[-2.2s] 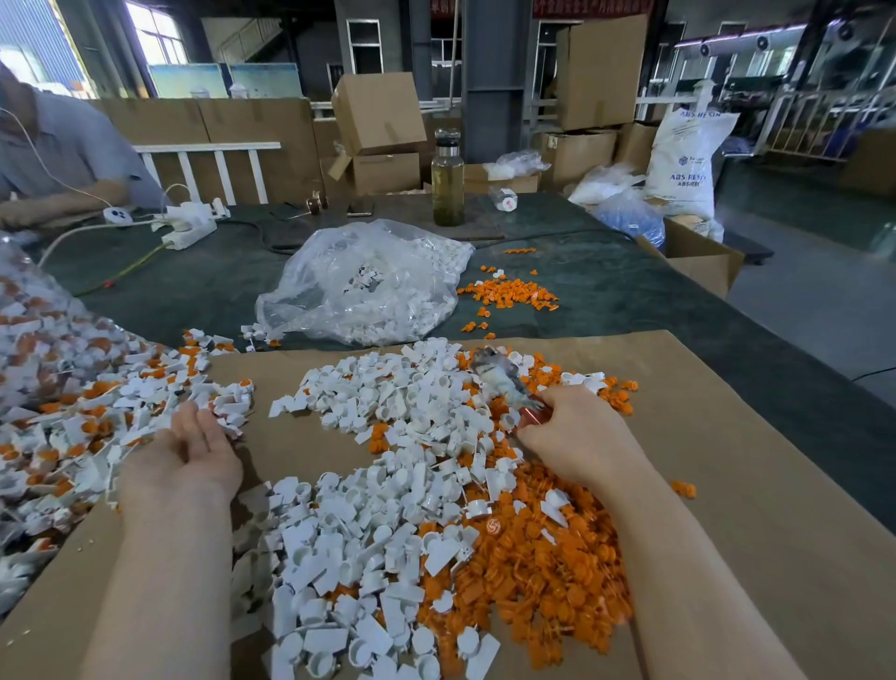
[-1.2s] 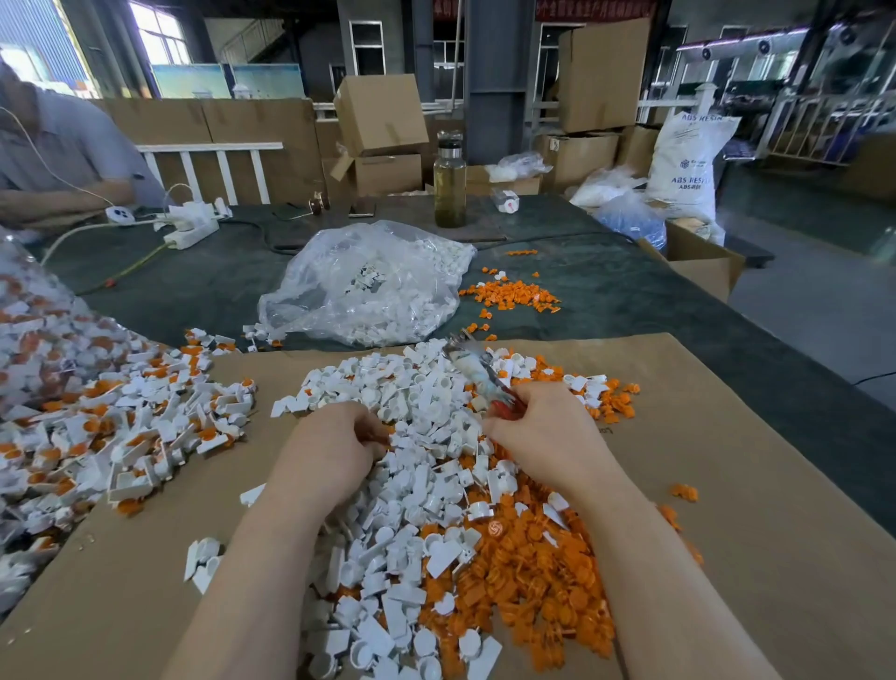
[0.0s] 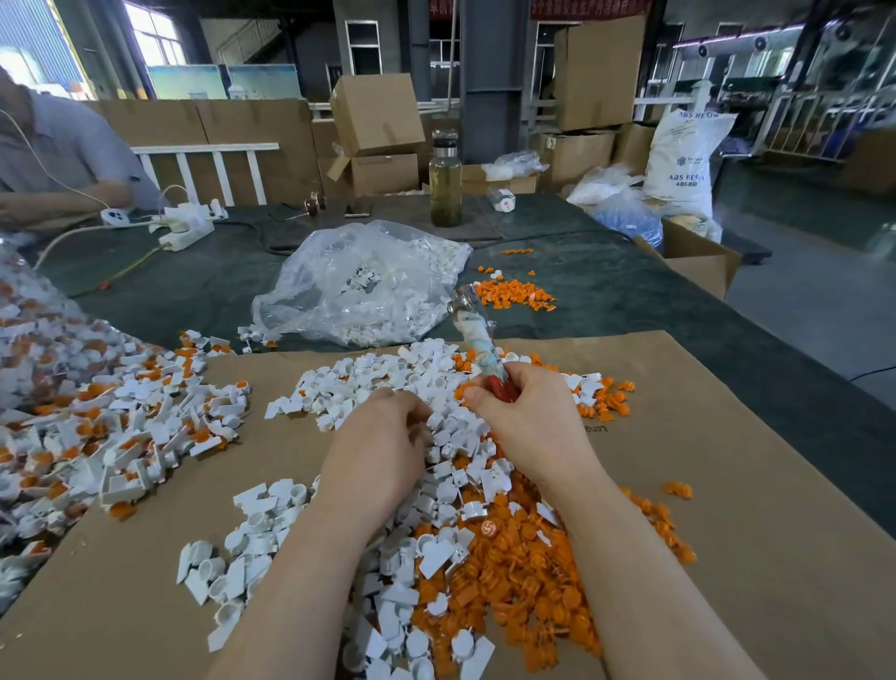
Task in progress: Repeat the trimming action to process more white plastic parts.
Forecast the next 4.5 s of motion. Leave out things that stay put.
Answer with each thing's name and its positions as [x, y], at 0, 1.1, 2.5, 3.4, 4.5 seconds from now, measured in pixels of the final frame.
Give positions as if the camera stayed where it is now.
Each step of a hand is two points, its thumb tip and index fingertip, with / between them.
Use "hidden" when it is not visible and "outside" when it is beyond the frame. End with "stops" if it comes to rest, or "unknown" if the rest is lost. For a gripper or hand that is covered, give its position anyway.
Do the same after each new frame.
pliers with taped red handles: [480, 344] [490, 321] [496, 316] [489, 312] [465, 367]
white plastic part with orange insert: hidden [446, 382] [446, 380] [457, 361] [404, 345]
left hand: [422, 420]/[430, 406] [447, 392]/[441, 372] [443, 381]/[439, 378] [461, 365]/[461, 364] [406, 346]/[401, 349]
right hand: [468, 383]/[486, 404] [468, 368]/[472, 385] [468, 362]/[469, 368] [466, 361]/[480, 357] [468, 439]/[453, 420]

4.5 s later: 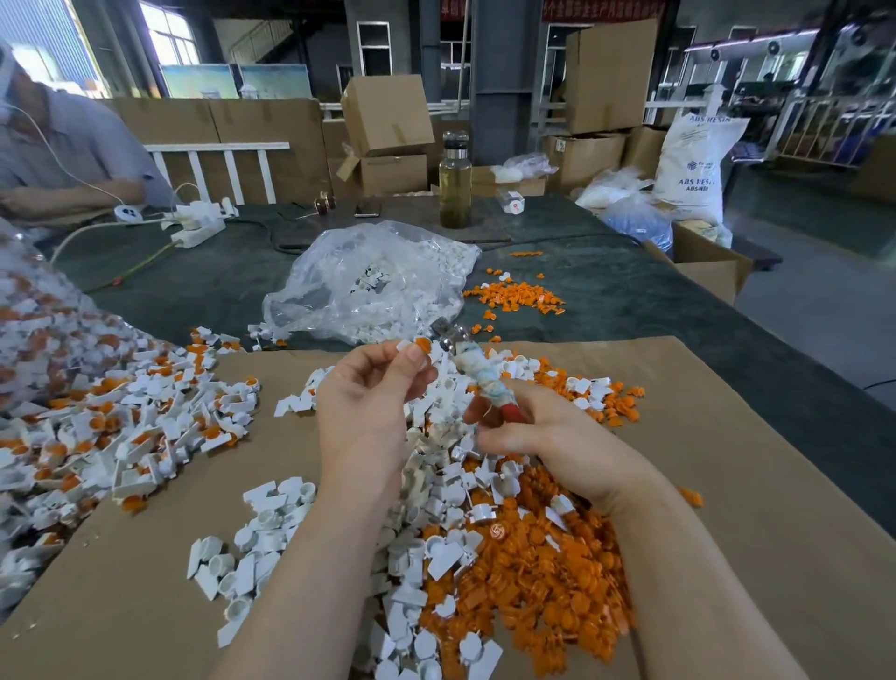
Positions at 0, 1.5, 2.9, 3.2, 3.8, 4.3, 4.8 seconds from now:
pliers with taped red handles: [476, 369] [508, 359] [486, 409] [494, 386] [501, 349] [520, 321] [517, 312]
white plastic part with orange insert: [416, 346] [221, 411] hidden hidden hidden hidden hidden
white plastic part with orange insert: hidden hidden hidden hidden [412, 401] [421, 367] [456, 368]
left hand: [417, 347]/[412, 350] [223, 418]/[233, 405] [395, 448]/[406, 428] [401, 442]/[405, 412] [428, 413]/[412, 395] [416, 362]/[427, 353] [453, 364]/[453, 370]
right hand: [478, 442]/[463, 422] [503, 390]/[517, 414] [501, 442]/[517, 448] [494, 427]/[509, 432] [486, 398]/[487, 398] [481, 375]/[490, 371] [479, 363]/[489, 347]

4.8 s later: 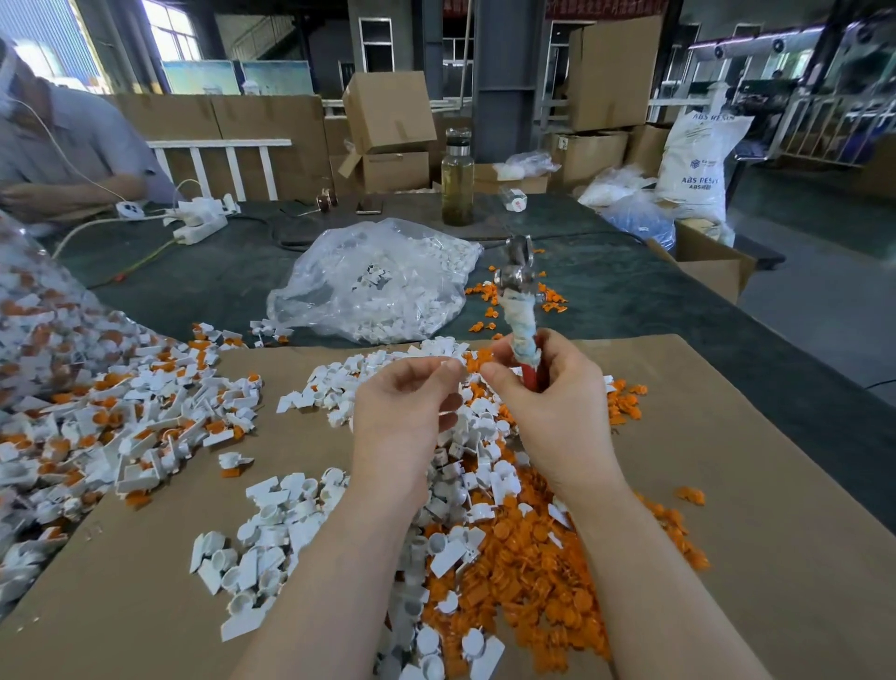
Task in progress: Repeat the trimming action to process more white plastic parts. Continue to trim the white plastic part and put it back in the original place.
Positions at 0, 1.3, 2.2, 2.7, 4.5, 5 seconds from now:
pliers with taped red handles: [521, 308] [497, 314] [502, 328] [494, 320] [460, 379] [523, 359]
white plastic part with orange insert: [459, 365] [466, 363] [442, 360] [458, 365] [392, 344] hidden
left hand: [456, 360]/[456, 366] [475, 362]/[473, 361] [445, 365]/[443, 361] [460, 361]/[458, 361] [399, 352]/[395, 350] unknown
right hand: [482, 359]/[492, 344] [484, 368]/[491, 354] [483, 386]/[486, 382] [472, 358]/[482, 380] [463, 422]/[469, 427] [530, 401]/[541, 417]

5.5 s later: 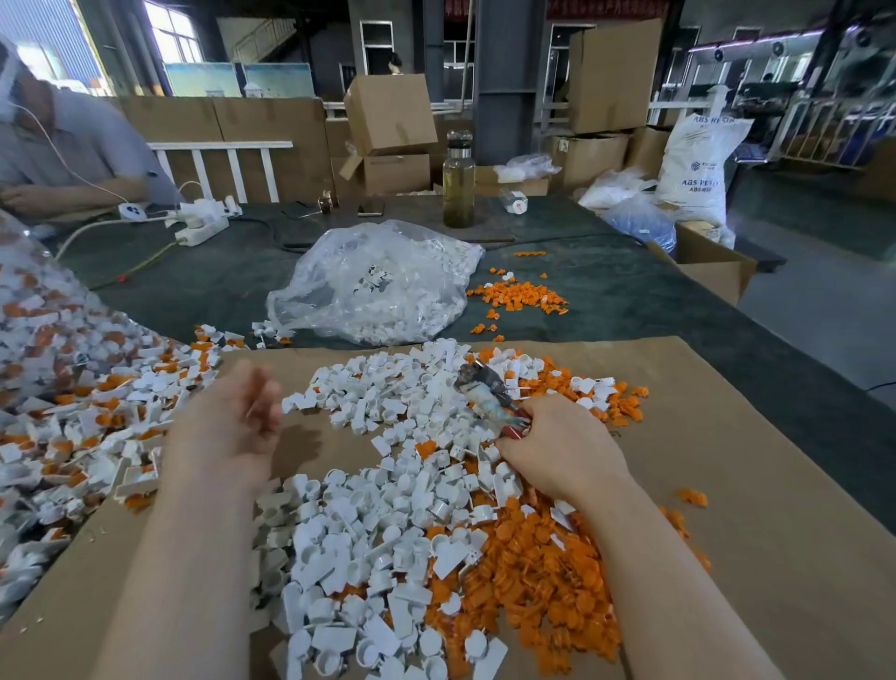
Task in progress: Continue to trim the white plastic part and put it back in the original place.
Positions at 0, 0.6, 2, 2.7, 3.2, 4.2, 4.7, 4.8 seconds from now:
pliers with taped red handles: [491, 400] [493, 386] [499, 317] [499, 321] [490, 355] [465, 384] [508, 365] [515, 361]
white plastic part with orange insert: hidden hidden [464, 370] [471, 370] [436, 355] [415, 350] [216, 400] hidden
left hand: [255, 359]/[263, 356] [370, 430]/[378, 421] [468, 383]/[465, 375] [476, 372]/[475, 372] [438, 362]/[433, 357] [422, 359]/[419, 354] [219, 399]/[230, 392] unknown
right hand: [503, 435]/[516, 440] [491, 421]/[510, 432] [480, 377]/[498, 355] [481, 373]/[493, 353] [489, 411]/[495, 409] [475, 438]/[460, 435] [512, 403]/[527, 416] [521, 402]/[537, 418]

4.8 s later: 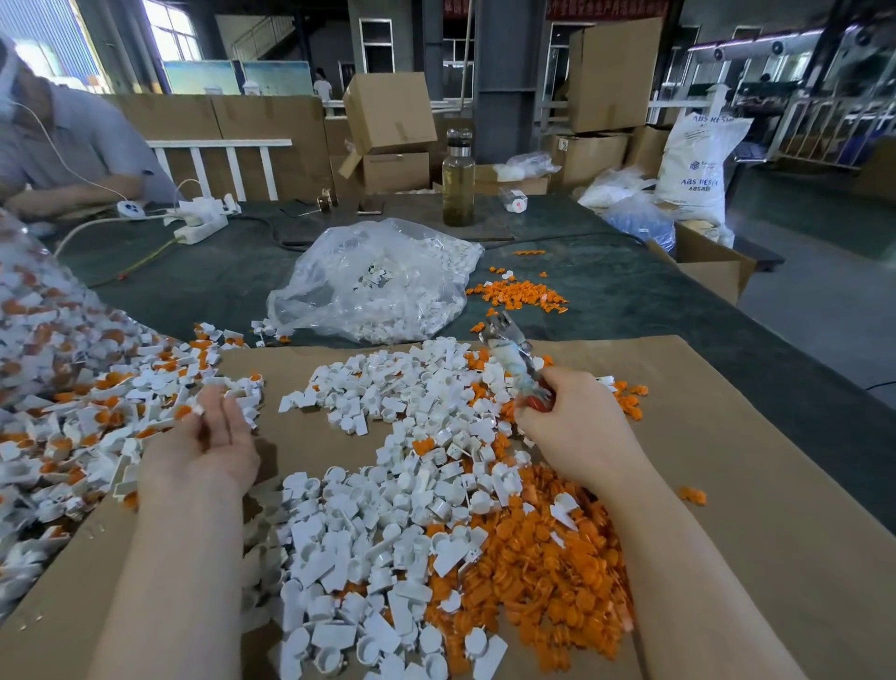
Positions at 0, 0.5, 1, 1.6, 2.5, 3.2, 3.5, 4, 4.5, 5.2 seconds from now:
pliers with taped red handles: [515, 359] [497, 395] [482, 409] [510, 357] [511, 331] [507, 327] [506, 327] [493, 335] [493, 365] [474, 385]
white plastic part with orange insert: hidden hidden hidden hidden [440, 373] [470, 363] [472, 363] [468, 366] [434, 355] [423, 351]
right hand: [521, 400]/[537, 416] [513, 425]/[518, 425] [506, 436]/[502, 429] [500, 394]/[512, 403] [486, 366]/[496, 376] [482, 365]/[499, 370] [480, 364]/[494, 363] [480, 377]/[480, 376] [486, 426]/[479, 412] [484, 447]/[469, 440]

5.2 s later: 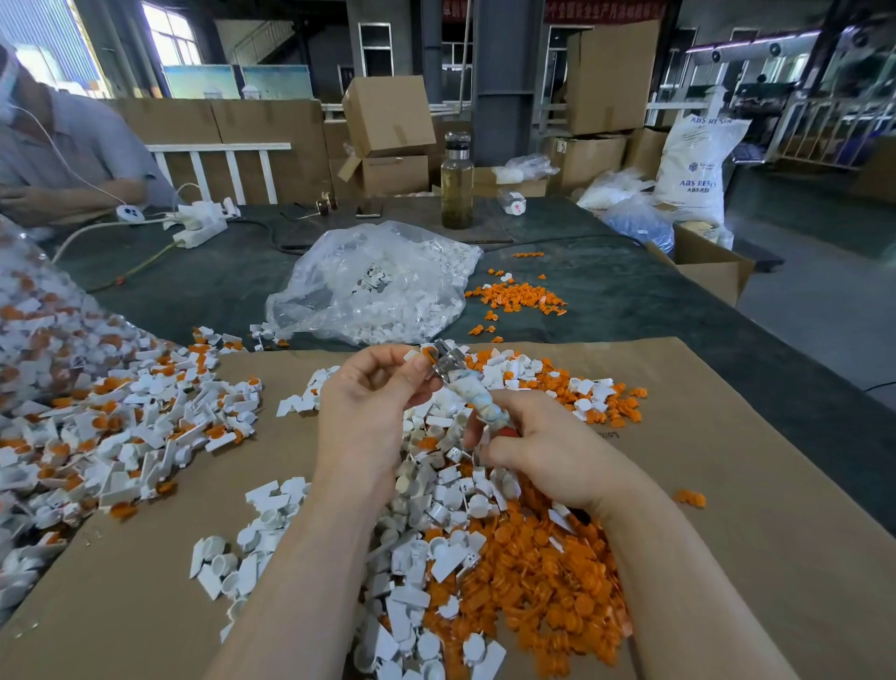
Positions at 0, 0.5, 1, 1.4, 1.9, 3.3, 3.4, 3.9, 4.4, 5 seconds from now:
pliers with taped red handles: [472, 388] [464, 386] [523, 365] [503, 397] [479, 412] [508, 337] stops
white plastic part with orange insert: [420, 355] [414, 354] [218, 407] hidden hidden hidden hidden hidden hidden hidden
left hand: [426, 362]/[421, 358] [419, 360]/[416, 357] [222, 414]/[236, 396] [191, 393]/[207, 382] [425, 430]/[435, 419] [444, 423]/[448, 407] [448, 435]/[452, 417] [447, 432]/[457, 423] [448, 417]/[452, 392] [449, 393]/[430, 366]
right hand: [482, 451]/[466, 444] [471, 440]/[460, 433] [523, 406]/[528, 410] [516, 440]/[528, 442] [488, 438]/[501, 439] [484, 373]/[490, 391] [486, 373]/[494, 392] stops

